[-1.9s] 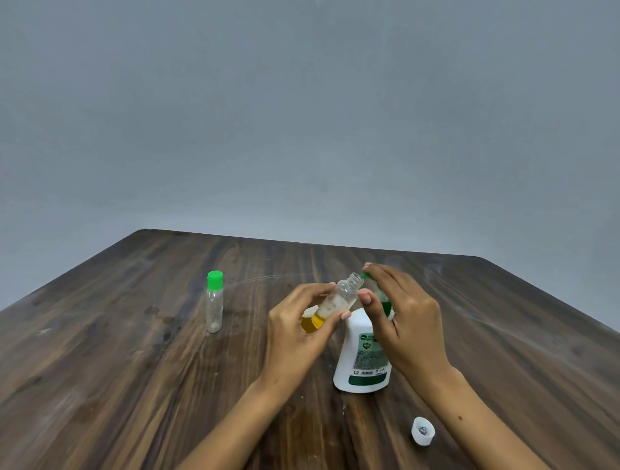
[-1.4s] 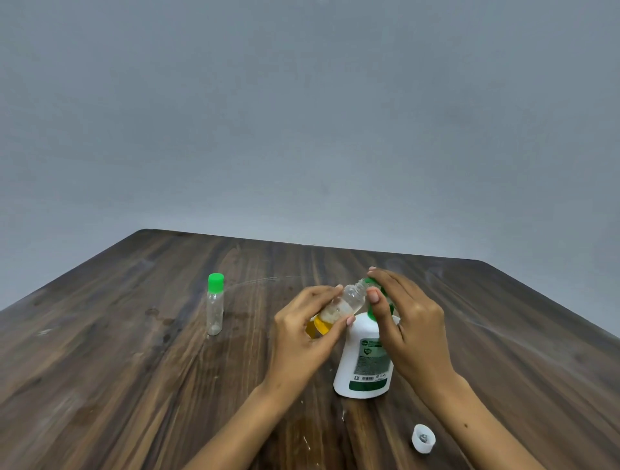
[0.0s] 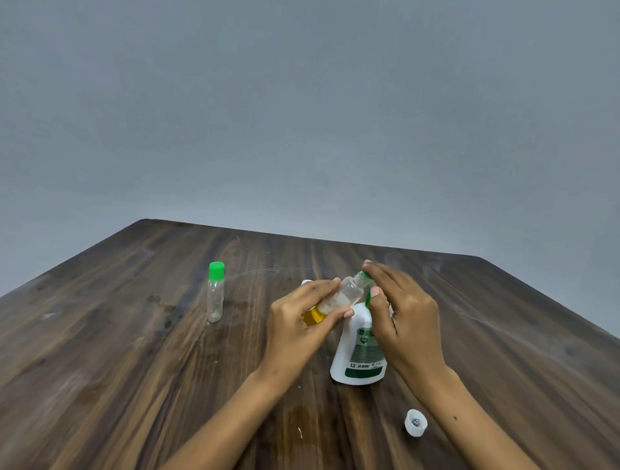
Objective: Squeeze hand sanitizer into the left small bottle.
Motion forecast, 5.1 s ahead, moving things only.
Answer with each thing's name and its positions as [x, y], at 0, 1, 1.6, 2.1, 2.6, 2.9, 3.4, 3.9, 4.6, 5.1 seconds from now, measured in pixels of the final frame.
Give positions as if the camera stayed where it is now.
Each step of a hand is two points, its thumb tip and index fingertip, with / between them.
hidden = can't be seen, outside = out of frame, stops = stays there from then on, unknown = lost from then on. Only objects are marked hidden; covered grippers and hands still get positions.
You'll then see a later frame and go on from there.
right hand: [377, 284]/[363, 267] [376, 287]/[362, 269] [377, 294]/[362, 272] [378, 292]/[363, 268] [375, 285]/[363, 263] [368, 282]/[361, 268] [369, 281]/[362, 266] [367, 283]/[363, 270] [364, 280]/[363, 270] [361, 285]/[365, 269]

